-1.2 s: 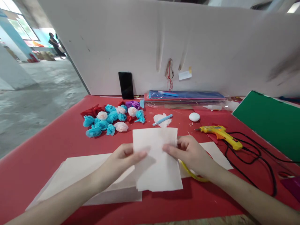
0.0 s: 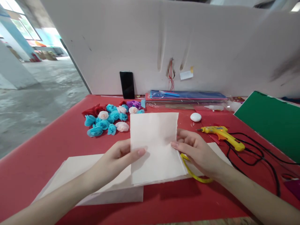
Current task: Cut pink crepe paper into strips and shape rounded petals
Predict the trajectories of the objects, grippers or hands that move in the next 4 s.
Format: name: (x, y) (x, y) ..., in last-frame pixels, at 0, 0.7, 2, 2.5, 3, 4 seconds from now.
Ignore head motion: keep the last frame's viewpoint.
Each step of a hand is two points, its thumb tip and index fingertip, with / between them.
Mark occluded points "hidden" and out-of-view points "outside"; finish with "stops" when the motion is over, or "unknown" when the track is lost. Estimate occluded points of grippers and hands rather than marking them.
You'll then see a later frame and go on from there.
pale pink crepe paper piece: (156, 148) (157, 168) (159, 149) (160, 161) (151, 157) (156, 171)
left hand: (147, 150)/(152, 151) (136, 155)/(138, 164) (138, 146)/(151, 139) (150, 171)/(160, 155) (152, 160)/(156, 173) (157, 160)/(148, 203)
right hand: (170, 143)/(163, 141) (174, 146)/(172, 150) (175, 139)/(175, 142) (168, 152)/(166, 154) (175, 136)/(169, 139) (159, 153)/(159, 154)

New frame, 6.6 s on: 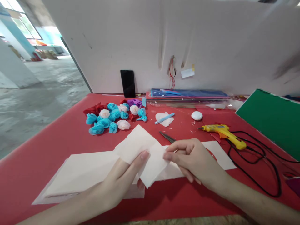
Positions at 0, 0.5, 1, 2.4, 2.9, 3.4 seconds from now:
pale pink crepe paper piece: (143, 155) (144, 154) (149, 185) (164, 172) (161, 166) (160, 177)
right hand: (162, 152)/(165, 162) (160, 152)/(162, 166) (163, 162)/(167, 173) unknown

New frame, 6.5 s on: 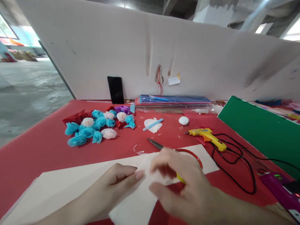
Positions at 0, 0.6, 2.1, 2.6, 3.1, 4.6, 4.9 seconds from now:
pale pink crepe paper piece: (138, 197) (140, 204) (142, 170) (139, 162) (138, 177) (138, 185) (138, 191)
left hand: (147, 173)/(126, 188) (145, 178)/(128, 197) (144, 168)/(137, 170) (140, 168)/(141, 185) (119, 180)/(127, 204) (127, 190)/(135, 195) (121, 204)/(141, 201)
right hand: (152, 181)/(151, 172) (143, 177)/(145, 185) (151, 154)/(154, 158) (152, 154)/(151, 156) (166, 167)/(159, 177) (161, 171)/(159, 179) (163, 172)/(166, 181)

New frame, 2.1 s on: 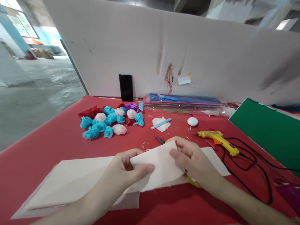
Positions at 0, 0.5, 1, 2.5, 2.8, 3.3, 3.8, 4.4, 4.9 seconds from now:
pale pink crepe paper piece: (156, 167) (153, 159) (155, 173) (155, 180) (155, 187) (155, 184) (155, 182) (156, 175) (142, 197)
left hand: (158, 165)/(150, 167) (154, 165)/(155, 182) (140, 174)/(149, 198) (145, 184)/(156, 189) (139, 197)/(163, 196) (147, 188)/(157, 199) (142, 190)/(152, 201) (129, 177)/(130, 196) (157, 177)/(151, 193)
right hand: (165, 152)/(167, 156) (166, 152)/(163, 154) (180, 167)/(176, 175) (176, 169)/(176, 177) (177, 171)/(183, 179) (178, 174)/(182, 181) (180, 168)/(184, 178) (176, 162)/(186, 172) (159, 186)/(168, 192)

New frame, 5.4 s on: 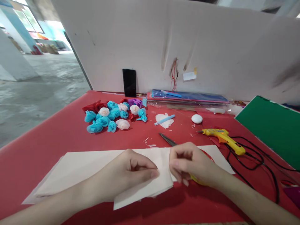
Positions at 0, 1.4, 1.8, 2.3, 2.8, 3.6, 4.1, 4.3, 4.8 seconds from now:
pale pink crepe paper piece: (146, 186) (160, 185) (157, 167) (152, 157) (141, 138) (129, 124) (122, 114) (120, 113) (122, 123)
scissors with red and yellow handles: (188, 154) (188, 154) (188, 154) (188, 154) (187, 155) (183, 153) (183, 141) (180, 150) (171, 159)
left hand: (161, 173)/(153, 191) (154, 179)/(148, 192) (147, 146)/(125, 171) (152, 152)/(146, 175) (140, 134)/(139, 150) (128, 122)/(130, 135) (121, 115)/(120, 125) (119, 114)/(115, 123) (121, 119)/(119, 116)
right hand: (168, 163)/(177, 172) (164, 180)/(171, 190) (164, 166)/(175, 187) (162, 152)/(168, 175) (199, 157)/(185, 153) (187, 154)/(181, 154) (182, 168)/(163, 158) (199, 189)/(162, 163) (194, 192)/(157, 171)

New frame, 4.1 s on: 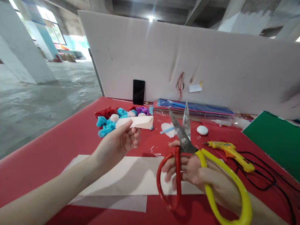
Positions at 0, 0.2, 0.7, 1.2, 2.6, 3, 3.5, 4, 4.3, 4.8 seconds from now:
pale pink crepe paper piece: (135, 123) (133, 122) (135, 132) (136, 138) (139, 135) (141, 139) (142, 139) (146, 146) (147, 148) (150, 157)
scissors with red and yellow handles: (191, 153) (189, 162) (181, 169) (178, 173) (177, 176) (175, 179) (175, 179) (174, 179) (174, 180) (175, 182)
left hand: (134, 123)/(133, 133) (131, 123)/(130, 131) (134, 128)/(133, 125) (147, 138)/(148, 135) (149, 142)/(149, 143) (150, 147)/(150, 149) (152, 149)/(150, 151) (153, 154)/(149, 164) (153, 157)/(152, 162) (154, 168)/(156, 169)
right hand: (191, 179)/(173, 168) (208, 201)/(171, 172) (203, 204)/(166, 180) (193, 210)/(162, 186) (184, 208)/(167, 190) outside/(168, 197) (176, 205)/(164, 193) (181, 221)/(159, 194) (170, 191)/(163, 195) (167, 186)/(158, 200)

